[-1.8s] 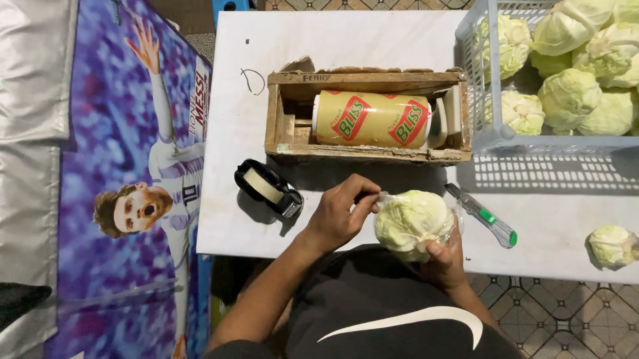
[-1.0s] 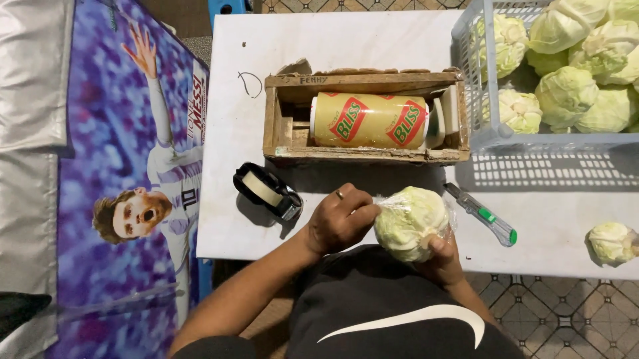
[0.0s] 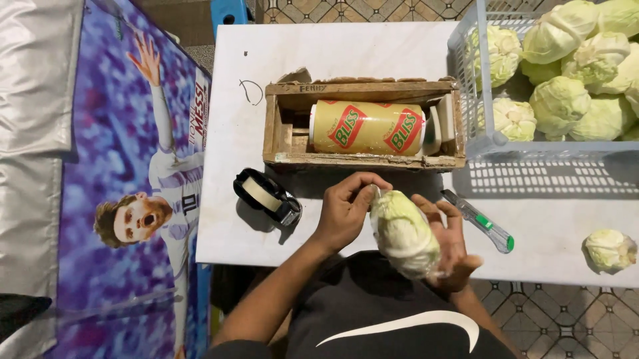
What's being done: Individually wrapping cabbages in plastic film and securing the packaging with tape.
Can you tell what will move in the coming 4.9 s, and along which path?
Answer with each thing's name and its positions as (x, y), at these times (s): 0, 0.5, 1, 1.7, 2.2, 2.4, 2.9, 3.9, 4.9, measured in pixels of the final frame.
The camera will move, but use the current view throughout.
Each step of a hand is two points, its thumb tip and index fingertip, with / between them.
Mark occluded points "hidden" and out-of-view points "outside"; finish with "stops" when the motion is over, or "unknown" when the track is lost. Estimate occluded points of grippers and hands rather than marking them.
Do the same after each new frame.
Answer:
cabbage wrapped in plastic film: (405, 234) (396, 216) (396, 222) (379, 220) (376, 229) (371, 208) (366, 242) (335, 209) (221, 169)
left hand: (375, 181)/(388, 180) (373, 191)/(384, 190) (378, 203)/(390, 206) (375, 203)/(387, 203) (355, 233)/(379, 212) (347, 207)/(358, 198) (363, 229)/(374, 226) (315, 212)/(302, 190) (242, 181)/(197, 179)
right hand: (479, 268)/(441, 203) (392, 245)/(420, 200) (423, 184)/(392, 184) (419, 198)/(392, 196) (397, 205)/(365, 210) (393, 227)/(375, 181) (412, 218)/(387, 191) (328, 234)/(350, 194) (283, 209)/(284, 212)

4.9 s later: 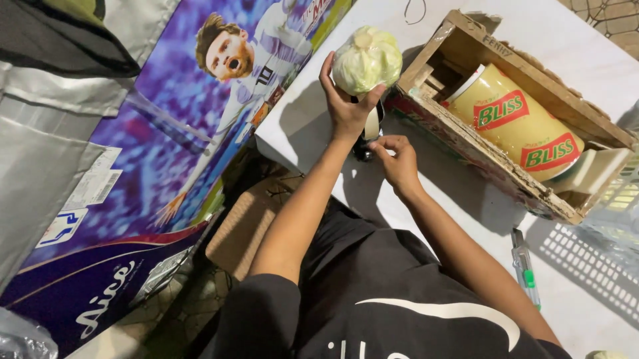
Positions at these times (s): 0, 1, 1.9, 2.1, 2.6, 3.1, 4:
cabbage wrapped in plastic film: (366, 62) (369, 66) (421, 79) (435, 90) (440, 93) (441, 97) (453, 106)
left hand: (379, 88)/(333, 55) (382, 89)/(335, 59) (429, 113)/(381, 67) (432, 117)/(393, 75) (456, 135)/(400, 74) (433, 118)/(404, 80) (449, 131)/(415, 90)
right hand: (372, 143)/(370, 146) (375, 164)/(375, 177) (436, 136)/(457, 105) (441, 131)/(462, 110) (446, 132)/(473, 120) (441, 136)/(483, 122) (456, 152)/(492, 131)

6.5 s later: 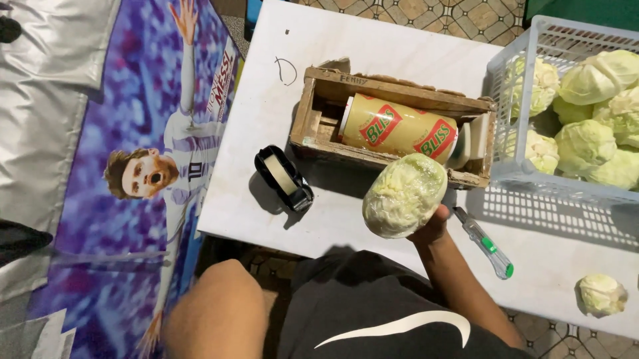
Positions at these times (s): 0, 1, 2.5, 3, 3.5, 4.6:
cabbage wrapped in plastic film: (404, 195) (402, 212) (393, 215) (389, 223) (389, 216) (391, 214)
right hand: (443, 208)/(397, 161) (440, 217)/(400, 170) (430, 224)/(402, 175) (422, 231)/(399, 181) (417, 231)/(400, 182) (407, 237)/(402, 183)

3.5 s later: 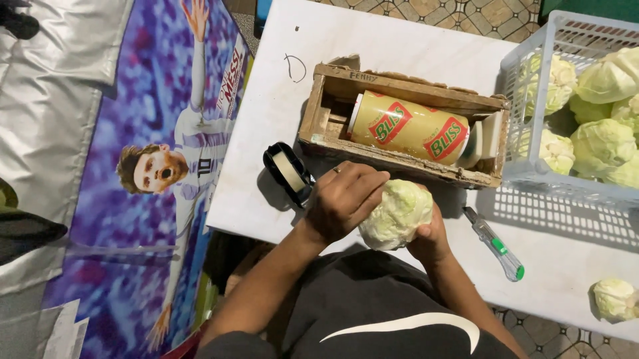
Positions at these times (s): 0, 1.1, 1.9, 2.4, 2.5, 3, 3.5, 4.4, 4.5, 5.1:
cabbage wrapped in plastic film: (396, 214) (399, 212) (412, 201) (424, 197) (425, 196) (423, 204) (422, 206) (417, 219) stops
left hand: (385, 183)/(389, 178) (363, 193)/(361, 195) (367, 188)/(378, 182) (378, 198)/(377, 184) (386, 214)/(380, 199) (392, 208)/(387, 208) (393, 218)/(385, 218) (408, 211)/(393, 197) (413, 208)/(395, 201) (393, 196)/(392, 191)
right hand: (425, 230)/(408, 180) (415, 236)/(410, 181) (435, 215)/(430, 174) (450, 205)/(431, 166) (450, 204)/(428, 163) (448, 214)/(433, 171) (444, 215)/(432, 174) (429, 239)/(427, 195) (427, 239)/(425, 195) (440, 235)/(435, 190)

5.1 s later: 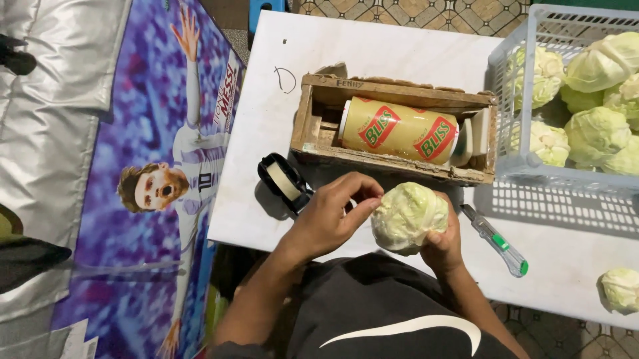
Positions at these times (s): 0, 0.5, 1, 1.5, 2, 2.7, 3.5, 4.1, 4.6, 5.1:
cabbage wrapped in plastic film: (408, 217) (412, 214) (423, 206) (434, 203) (429, 201) (425, 191) (416, 185) (420, 179) (405, 177) (390, 182)
left hand: (378, 200)/(377, 194) (396, 198)/(394, 191) (396, 175)/(397, 183) (395, 201)/(405, 186) (406, 183)/(402, 183) (393, 154)/(399, 149) (396, 181)/(403, 163) (397, 142)/(393, 143) (383, 156)/(394, 151) (369, 163)/(374, 157)
right hand: (431, 234)/(425, 190) (433, 231)/(430, 187) (445, 222)/(440, 182) (455, 215)/(448, 176) (454, 206)/(443, 170) (450, 198)/(438, 157) (439, 185)/(424, 151) (434, 189)/(442, 162) (416, 177)/(422, 159) (396, 183)/(407, 165)

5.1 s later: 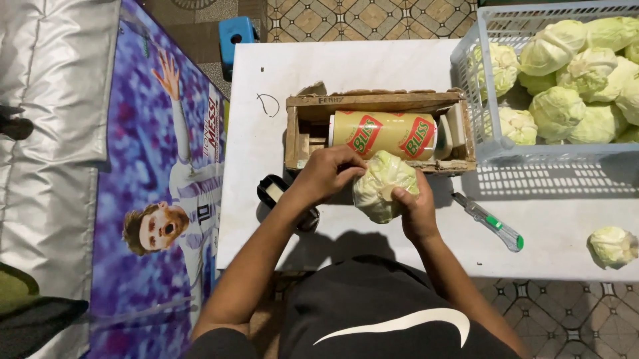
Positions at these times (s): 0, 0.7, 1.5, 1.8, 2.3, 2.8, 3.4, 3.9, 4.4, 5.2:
cabbage wrapped in plastic film: (385, 186) (395, 186) (401, 187) (391, 194) (382, 212) (398, 198) (396, 194) (388, 196) (379, 164) (342, 155)
left hand: (363, 172)/(367, 166) (379, 172)/(382, 167) (373, 173)/(371, 171) (363, 174)/(366, 172) (363, 199)/(362, 195) (386, 190)/(385, 181) (381, 182)/(380, 177) (387, 192)/(387, 186) (363, 161)/(355, 160) (327, 156)/(331, 146)
right hand: (391, 186)/(397, 168) (436, 168)/(391, 164) (397, 218)/(438, 165) (439, 187)/(416, 177) (411, 199)/(372, 200) (394, 187)/(371, 189) (424, 173)/(403, 168) (407, 166)/(377, 167) (393, 173)/(398, 152) (362, 151)/(355, 130)

